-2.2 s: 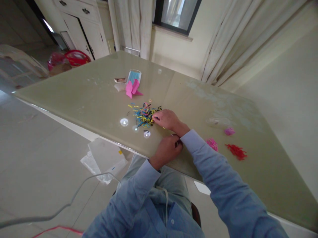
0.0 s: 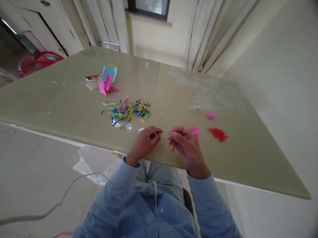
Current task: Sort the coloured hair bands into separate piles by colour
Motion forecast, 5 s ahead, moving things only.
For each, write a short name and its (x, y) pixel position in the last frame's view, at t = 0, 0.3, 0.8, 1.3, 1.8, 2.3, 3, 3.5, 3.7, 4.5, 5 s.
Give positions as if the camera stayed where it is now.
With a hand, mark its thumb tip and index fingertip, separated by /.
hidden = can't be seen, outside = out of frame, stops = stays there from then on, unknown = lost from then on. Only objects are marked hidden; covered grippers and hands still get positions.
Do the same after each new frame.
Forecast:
small pink hair band: (170, 133) (183, 136) (199, 130) hidden hidden hidden hidden hidden hidden hidden hidden
small pink hair band: hidden hidden hidden hidden hidden hidden (136, 117) (162, 130) (168, 129) (193, 129) hidden
left hand: (159, 134)/(163, 134) (159, 134)/(163, 133) (160, 133)/(163, 133) (158, 132)/(161, 132) (129, 118)/(132, 117) (131, 116)/(131, 118) (138, 116)/(136, 122) (166, 131)/(164, 135) (170, 130)/(166, 135) (193, 132)/(194, 133) (160, 130)/(162, 130)
right hand: (172, 133)/(172, 133) (185, 134)/(186, 132) (198, 130)/(198, 128) (200, 143)/(199, 142) stops

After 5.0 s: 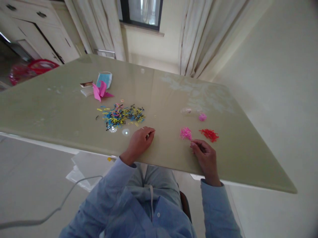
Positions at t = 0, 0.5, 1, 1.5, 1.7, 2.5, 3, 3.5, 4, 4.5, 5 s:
small pink hair band: hidden hidden hidden hidden hidden hidden (124, 116) (127, 114) (145, 119) (161, 136) (177, 137)
left hand: (153, 133)/(156, 133) (148, 135)/(151, 135) (147, 135)/(151, 137) (146, 136)/(149, 139) (147, 136)/(150, 139) (146, 135)/(149, 137) (147, 134)/(151, 135) (147, 134)/(151, 134) (146, 134)/(150, 135) (147, 133)/(148, 134) (146, 133)/(147, 133)
right hand: (192, 143)/(191, 142) (146, 130)/(145, 128) (118, 115)/(119, 116) (118, 114)/(121, 116) (120, 114)/(121, 116) (121, 115)/(123, 116) (125, 116)/(126, 117) (126, 114)/(128, 117) (144, 119)/(145, 121) (163, 136)/(158, 138) (180, 138)/(179, 137)

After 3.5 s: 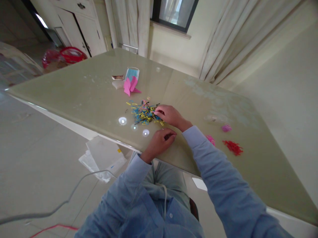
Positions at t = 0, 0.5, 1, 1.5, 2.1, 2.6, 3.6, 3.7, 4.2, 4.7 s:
small pink hair band: (155, 112) (180, 121) (194, 141) (209, 145) (214, 146) hidden hidden hidden hidden hidden
left hand: (174, 136)/(177, 136) (174, 135)/(176, 137) (175, 135)/(174, 136) (174, 134)/(173, 135) (174, 134)/(173, 134) (176, 135)/(174, 135) (143, 110)/(138, 111) (142, 110)/(138, 111) (142, 110)/(141, 110) (142, 109)/(141, 111)
right hand: (155, 113)/(155, 115) (181, 122)/(179, 123) (198, 142)/(191, 142) (213, 146)/(209, 145) (216, 145)/(215, 144) (221, 149)/(221, 162) (216, 150)/(217, 164) stops

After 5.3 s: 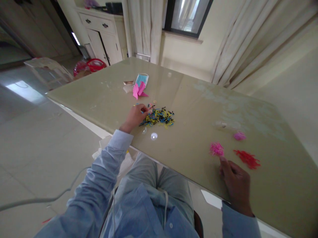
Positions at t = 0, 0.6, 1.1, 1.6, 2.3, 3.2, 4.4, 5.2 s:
small pink hair band: (149, 110) (156, 119) (180, 129) (211, 145) (218, 149) hidden hidden hidden
small pink hair band: hidden hidden hidden hidden hidden hidden (155, 110) (201, 150)
left hand: (148, 112)/(148, 113) (158, 121)/(155, 119) (181, 132)/(179, 130) (212, 145)/(210, 143) (217, 151)/(219, 149) (173, 134)/(171, 136) (173, 138)/(174, 141) (171, 139)/(172, 140)
right hand: (221, 158)/(224, 174) (221, 158)/(223, 174) (222, 158)/(223, 174) (222, 157)/(223, 173) (222, 157)/(221, 171) (189, 135)/(190, 142) (155, 112)/(154, 112) (202, 151)/(197, 150)

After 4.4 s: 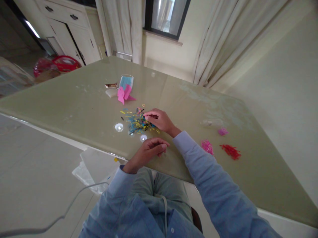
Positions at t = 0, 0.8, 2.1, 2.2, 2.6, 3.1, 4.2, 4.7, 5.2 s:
small pink hair band: (145, 116) (196, 153) hidden hidden hidden hidden hidden hidden hidden
left hand: (167, 145)/(168, 146) (165, 145)/(166, 145) (167, 143)/(166, 144) (165, 142)/(164, 143) (139, 119)/(140, 120) (138, 116)/(136, 116) (136, 116)/(136, 118) (134, 121)/(134, 122) unknown
right hand: (145, 117)/(144, 117) (198, 155)/(192, 154) (221, 159)/(218, 158) (224, 159)/(219, 160) (221, 158)/(217, 160) stops

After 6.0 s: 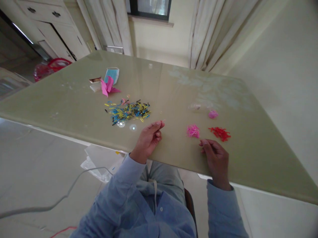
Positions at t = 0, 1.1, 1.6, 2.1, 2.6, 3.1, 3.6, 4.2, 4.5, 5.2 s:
small pink hair band: (162, 123) (190, 130) hidden hidden hidden hidden hidden hidden hidden hidden
small pink hair band: hidden hidden hidden hidden hidden (126, 100) (133, 94) (158, 114) (167, 127) (196, 132)
left hand: (164, 122)/(162, 123) (190, 131)/(191, 128) (162, 134)/(164, 134) (161, 134)/(164, 135) (149, 124)/(149, 119) (149, 124)/(148, 120) (150, 124)/(153, 123) (152, 126)/(152, 125) stops
right hand: (203, 140)/(201, 143) (204, 141)/(200, 143) (202, 138)/(199, 141) (143, 109)/(142, 111) (128, 99)/(131, 103) (126, 100)/(130, 102) (136, 100)/(136, 101) (156, 115)/(159, 117) (168, 126)/(170, 127) (198, 132)/(197, 133)

